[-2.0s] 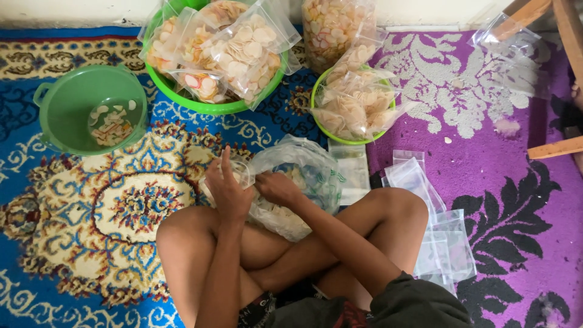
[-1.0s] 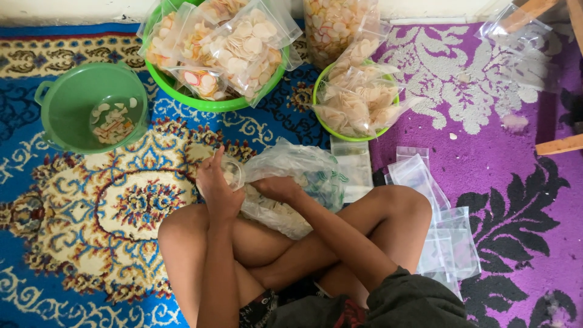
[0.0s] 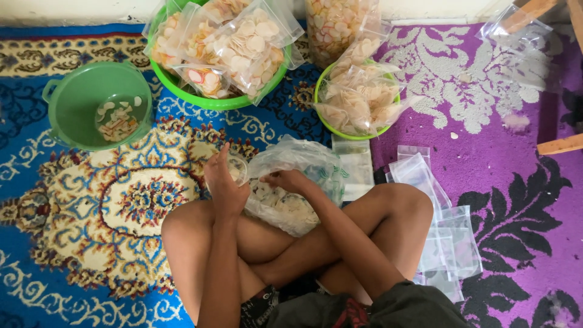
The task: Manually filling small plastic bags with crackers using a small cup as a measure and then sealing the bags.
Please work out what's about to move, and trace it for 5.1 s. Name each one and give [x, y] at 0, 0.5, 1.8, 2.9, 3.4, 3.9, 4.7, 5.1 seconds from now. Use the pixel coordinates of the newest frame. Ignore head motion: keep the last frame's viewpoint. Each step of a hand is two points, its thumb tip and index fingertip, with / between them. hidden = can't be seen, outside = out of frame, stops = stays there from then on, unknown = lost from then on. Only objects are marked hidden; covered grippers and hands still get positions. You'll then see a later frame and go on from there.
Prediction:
handful of pale crackers: hidden hidden hidden hidden hidden hidden [290, 200] [287, 180]
left hand: [241, 175]/[228, 141] [261, 178]/[233, 146] [256, 172]/[222, 152] [250, 172]/[219, 152] [254, 172]/[225, 153] [257, 173]/[228, 153] [254, 172]/[224, 153] [251, 171]/[221, 153]
right hand: [256, 177]/[269, 183] [282, 191]/[281, 193] [279, 199]/[279, 191] [281, 187]/[276, 179] [285, 209]/[297, 206] [283, 215]/[284, 209] [285, 198]/[287, 195] [285, 174]/[282, 172]

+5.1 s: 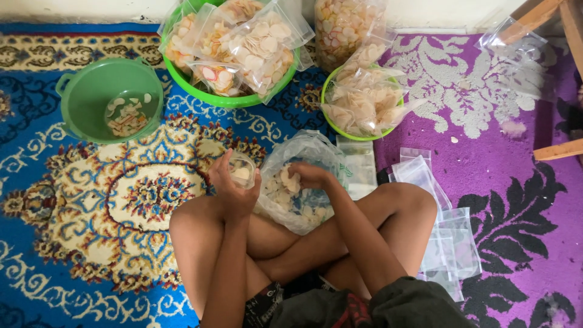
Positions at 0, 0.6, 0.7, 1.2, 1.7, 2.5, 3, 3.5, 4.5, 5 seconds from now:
right hand: [288, 174]/[284, 172] [288, 160]/[281, 168] [288, 155]/[280, 165] [289, 156]/[282, 164] [290, 150]/[282, 163] [303, 169]/[291, 159] [305, 164]/[293, 160] [289, 182]/[286, 178] [294, 166]/[291, 164] [290, 182]/[288, 179]

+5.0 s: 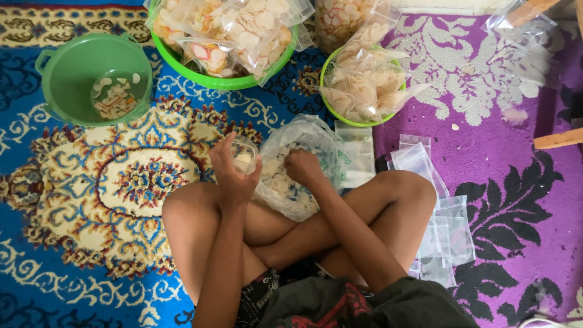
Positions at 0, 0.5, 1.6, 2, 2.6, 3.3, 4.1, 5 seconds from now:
small clear zip bag of crackers: [242, 157] [241, 156] [243, 156] [243, 157] [243, 156] [245, 156] [258, 161] [235, 159]
left hand: [261, 155]/[234, 132] [262, 154]/[228, 136] [261, 154]/[233, 134] [261, 153]/[233, 134] [260, 154]/[234, 134] [263, 153]/[236, 133] [278, 160]/[250, 139] [256, 154]/[218, 139]
right hand: [290, 168]/[288, 165] [288, 166]/[289, 163] [288, 156]/[285, 154] [277, 169]/[277, 156] [284, 157]/[282, 154] [283, 185]/[290, 178] [291, 149]/[301, 144] [305, 160]/[314, 152]

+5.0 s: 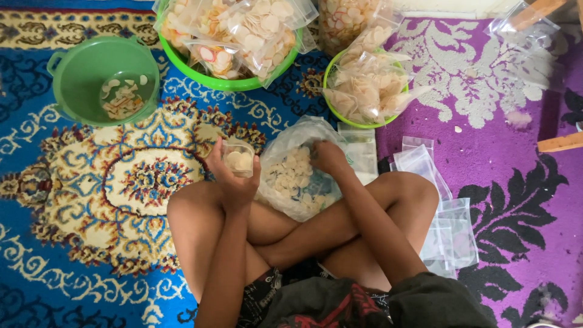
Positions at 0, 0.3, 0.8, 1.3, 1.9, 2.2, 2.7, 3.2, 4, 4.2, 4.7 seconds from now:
small clear zip bag of crackers: [238, 159] [240, 158] [244, 160] [244, 161] [253, 165] [282, 168] [267, 162] [262, 160] [268, 162] [277, 163] [263, 158]
pale round cracker: hidden hidden hidden hidden hidden hidden hidden hidden [297, 155] [285, 156] hidden
left hand: [258, 155]/[221, 139] [261, 156]/[225, 140] [263, 157]/[232, 139] [263, 157]/[233, 139] [273, 163]/[243, 140] [295, 165]/[282, 142] [284, 163]/[261, 137] [279, 161]/[254, 136] [285, 163]/[263, 138] [288, 165]/[271, 137] [279, 159]/[253, 134]
right hand: [306, 161]/[315, 153] [306, 153]/[309, 148] [307, 189]/[307, 184] [311, 195]/[307, 189] [301, 176]/[304, 171] [293, 169]/[300, 159] [301, 159]/[307, 160] [309, 167]/[308, 163] [304, 153]/[305, 149] [295, 156]/[294, 150] [299, 163]/[295, 158]

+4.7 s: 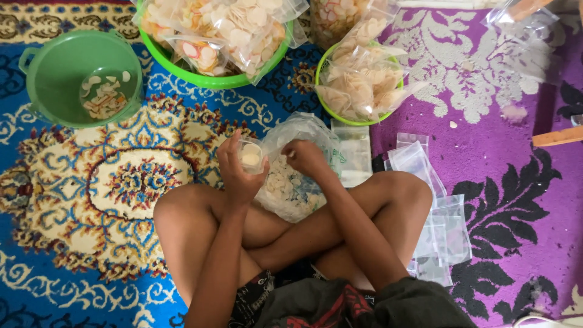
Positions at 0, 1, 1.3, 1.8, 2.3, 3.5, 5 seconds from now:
left hand: [267, 156]/[239, 131] [265, 158]/[236, 134] [267, 157]/[237, 132] [265, 157]/[236, 132] [273, 164]/[238, 132] [251, 166]/[228, 125] [253, 164]/[228, 127]
right hand: [288, 159]/[285, 154] [296, 167]/[300, 166] [291, 192]/[285, 172] [298, 164]/[297, 154] [293, 142]/[294, 141] [279, 148]/[281, 143] [296, 153]/[293, 142]

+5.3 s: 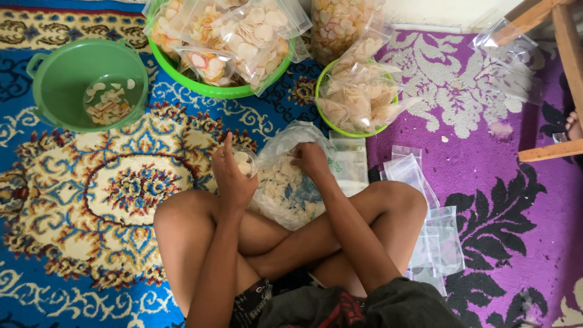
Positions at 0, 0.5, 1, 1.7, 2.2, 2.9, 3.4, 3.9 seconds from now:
small clear zip bag of crackers: [243, 164] [243, 163] [242, 163] [250, 169] [265, 171] [242, 180] [236, 171] [241, 181]
large translucent plastic bag of crackers: [291, 175] [291, 175] [291, 175] [291, 175] [291, 175] [291, 179] [311, 176] [311, 176]
left hand: [253, 171]/[229, 133] [254, 169]/[227, 134] [255, 169]/[227, 135] [263, 178]/[241, 139] [283, 180]/[252, 138] [249, 198]/[241, 148] [252, 179]/[223, 144] [268, 179]/[219, 166]
right hand: [294, 162]/[296, 155] [287, 176]/[288, 170] [289, 176]/[291, 172] [293, 157]/[299, 156] [260, 168]/[260, 153] [292, 193]/[290, 188] [282, 197]/[280, 191] [262, 184]/[261, 167]

